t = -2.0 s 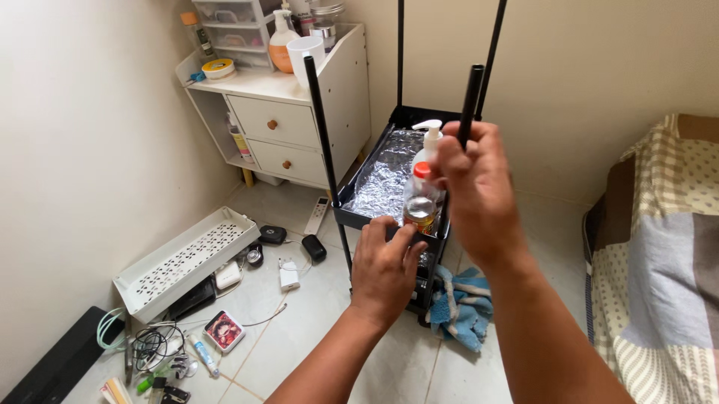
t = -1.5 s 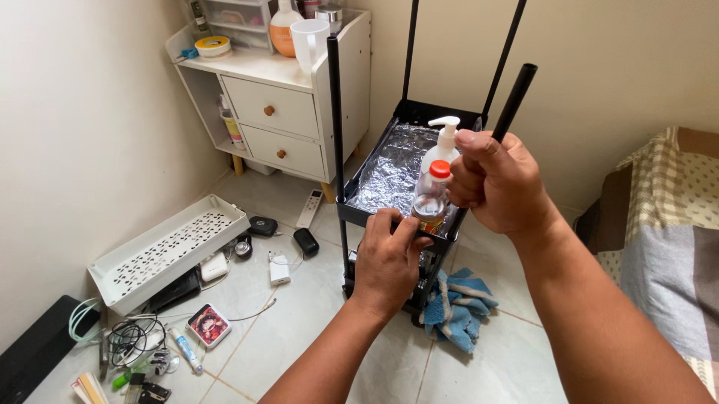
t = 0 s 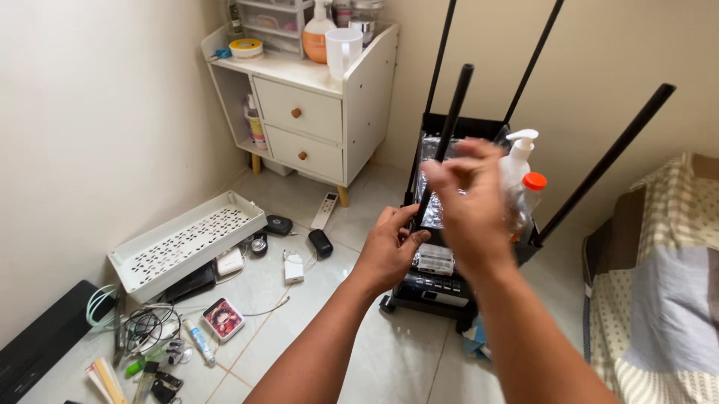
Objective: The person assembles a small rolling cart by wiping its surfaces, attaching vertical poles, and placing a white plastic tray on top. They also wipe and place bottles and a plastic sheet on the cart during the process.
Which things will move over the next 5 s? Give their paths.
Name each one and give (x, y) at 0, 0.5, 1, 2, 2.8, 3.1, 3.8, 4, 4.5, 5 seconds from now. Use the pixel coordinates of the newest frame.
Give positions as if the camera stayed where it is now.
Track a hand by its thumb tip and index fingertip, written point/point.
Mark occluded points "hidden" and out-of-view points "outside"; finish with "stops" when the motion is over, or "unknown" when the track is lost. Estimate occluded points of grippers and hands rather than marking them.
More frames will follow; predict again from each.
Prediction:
black rolling cart: (461, 208) (466, 207) (464, 207) (462, 202) (463, 204) (463, 202) (459, 208) (456, 208) (437, 195) (427, 206)
blue and white striped cloth: (476, 339) (476, 339) (476, 339) (476, 339) (476, 339) (476, 339) (476, 339) (476, 339) (476, 339) (515, 307)
left hand: (429, 233)/(426, 205) (426, 240)/(425, 211) (427, 240)/(426, 213) (425, 236)/(424, 210) (423, 236)/(422, 206) (423, 235)/(422, 204) (419, 236)/(419, 215) (420, 236)/(422, 214) (451, 255)/(450, 234) (541, 278)/(536, 261)
right hand: (432, 165)/(447, 162) (420, 156)/(433, 192) (422, 159)/(443, 191) (422, 154)/(433, 191) (418, 153)/(436, 186) (417, 162)/(427, 184) (535, 251)/(547, 248) (518, 258)/(527, 253) (528, 232)/(529, 229) (508, 303)/(524, 277)

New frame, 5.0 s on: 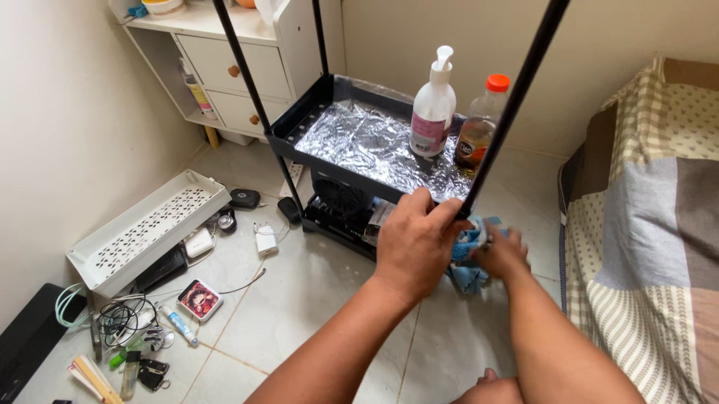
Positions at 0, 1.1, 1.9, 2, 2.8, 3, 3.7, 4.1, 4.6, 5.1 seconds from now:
black rolling cart: (376, 163) (405, 157) stops
white perforated plastic tray: (149, 230) (149, 230) (149, 230) (149, 230) (150, 234) (161, 231) (143, 243) (180, 279) (220, 298) (209, 306)
blue and white striped cloth: (474, 254) (463, 190) (304, 302) (313, 284) (299, 291) (301, 290) (341, 268) (354, 291) (286, 247) (231, 224)
left hand: (468, 223)/(462, 206) (453, 256)/(455, 228) (297, 293)/(304, 286) (312, 286)/(312, 280) (146, 254)/(179, 270) (160, 252)/(187, 265) (171, 264)/(186, 266) (173, 279)/(176, 277) (184, 270)/(178, 261) (180, 256)/(170, 232)
right hand: (471, 250)/(488, 223) (492, 185)/(489, 184) (331, 297)/(337, 293) (337, 286)/(347, 286) (317, 278)/(329, 258) (312, 284)/(322, 261) (362, 231)/(354, 237) (380, 239)/(374, 238) (301, 240)/(309, 230) (216, 268)/(199, 256)

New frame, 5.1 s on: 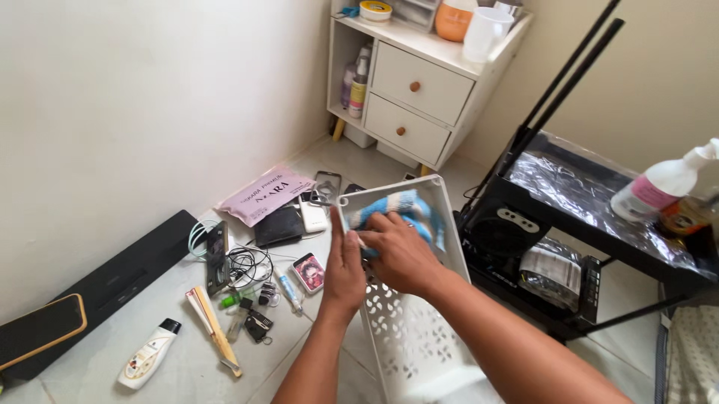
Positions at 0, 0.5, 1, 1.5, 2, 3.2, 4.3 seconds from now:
white perforated plastic tray: (413, 292) (375, 271) (380, 261) (382, 269) (353, 230) (321, 211) (322, 216)
blue and white striped cloth: (402, 219) (407, 223) (388, 242) (365, 232) (409, 291) (410, 234) (419, 228)
left hand: (348, 232)/(333, 206) (327, 229)/(300, 201) (313, 228)/(292, 202) (312, 230)/(296, 204) (266, 236)/(257, 206) (241, 235)/(232, 217) (259, 236)/(236, 218)
right hand: (368, 253)/(353, 237) (403, 242)/(409, 243) (349, 272)/(339, 252) (342, 249)/(334, 247) (392, 350)/(385, 329) (406, 290)/(391, 279) (420, 236)/(425, 219)

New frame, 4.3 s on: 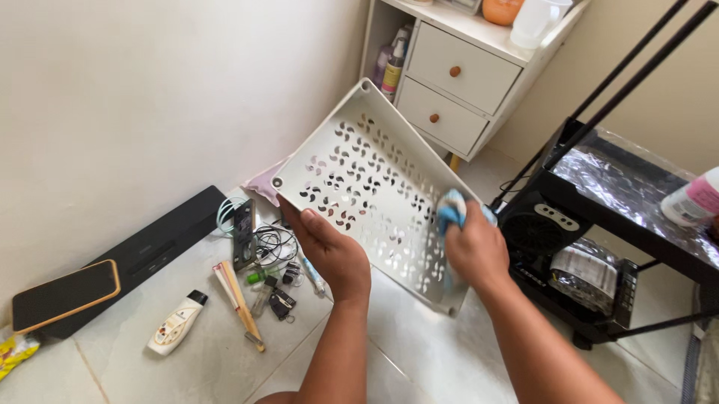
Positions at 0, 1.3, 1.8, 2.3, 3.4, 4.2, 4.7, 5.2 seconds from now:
white perforated plastic tray: (376, 196) (335, 202) (342, 190) (344, 199) (361, 216) (432, 207) (469, 223) outside
blue and white striped cloth: (455, 219) (427, 276) (423, 230) (515, 268) (443, 305) stops
left hand: (303, 214)/(277, 195) (255, 242)/(232, 234) (267, 238)/(236, 225) (266, 240)/(240, 232) (276, 249)/(262, 244) (332, 211)/(306, 202) (374, 276)/(377, 260) outside
right hand: (455, 227)/(460, 210) (446, 297)/(455, 286) (418, 252)/(419, 236) (542, 255)/(538, 251) (504, 279)/(489, 268) (534, 262)/(530, 250) (608, 262)/(595, 257) outside

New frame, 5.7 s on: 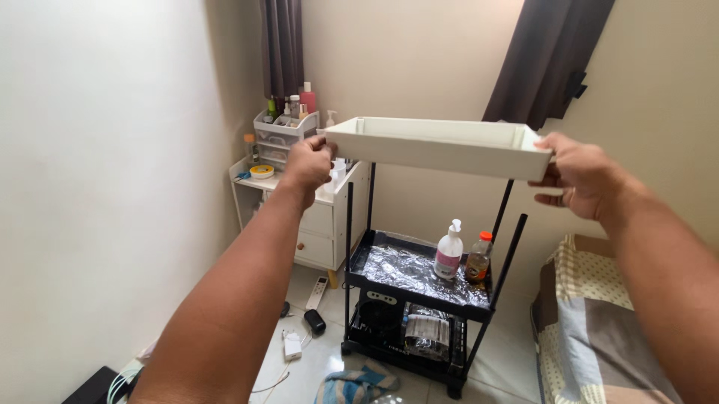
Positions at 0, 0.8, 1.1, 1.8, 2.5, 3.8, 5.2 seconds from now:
black rolling cart: (418, 281) (418, 281) (418, 281) (418, 281) (418, 281) (411, 281) (428, 299)
white perforated plastic tray: (436, 146) (438, 169) (441, 169) (442, 171) (435, 171) (429, 181) (449, 183)
left hand: (336, 143)/(342, 142) (342, 170)/(348, 165) (343, 174)/(349, 167) (344, 167)/(352, 177) (340, 169)/(350, 179) (405, 175)/(355, 169) (437, 237)/(430, 198)
right hand: (537, 142)/(523, 158) (525, 175)/(515, 180) (530, 174)/(520, 179) (532, 176)/(523, 183) (527, 177)/(518, 188) (534, 205)/(518, 215) (529, 221)/(520, 202)

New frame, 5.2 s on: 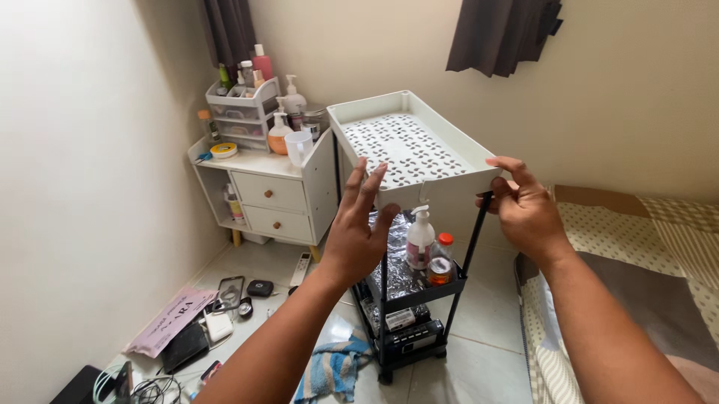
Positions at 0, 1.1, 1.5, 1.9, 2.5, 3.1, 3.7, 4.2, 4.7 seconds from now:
black rolling cart: (402, 269) (393, 266) (386, 253) (379, 256) (386, 262) (395, 260) (397, 262) (393, 261) (379, 252)
white perforated plastic tray: (404, 148) (397, 144) (387, 147) (379, 146) (374, 149) (384, 147) stops
left hand: (394, 212)/(382, 169) (376, 220)/(355, 176) (316, 216)/(304, 168) (287, 201)/(277, 151) (412, 206)/(417, 148) (455, 209)/(493, 157) (466, 193)/(485, 160) (475, 201)/(478, 176) (363, 144)/(361, 98)
right hand: (496, 183)/(485, 162) (420, 199)/(423, 162) (483, 186)/(512, 171) (469, 179)/(460, 173) (458, 193)/(451, 192) (467, 195)/(455, 196) (495, 191)/(508, 172) (490, 140)/(483, 127) (497, 175)/(512, 155)

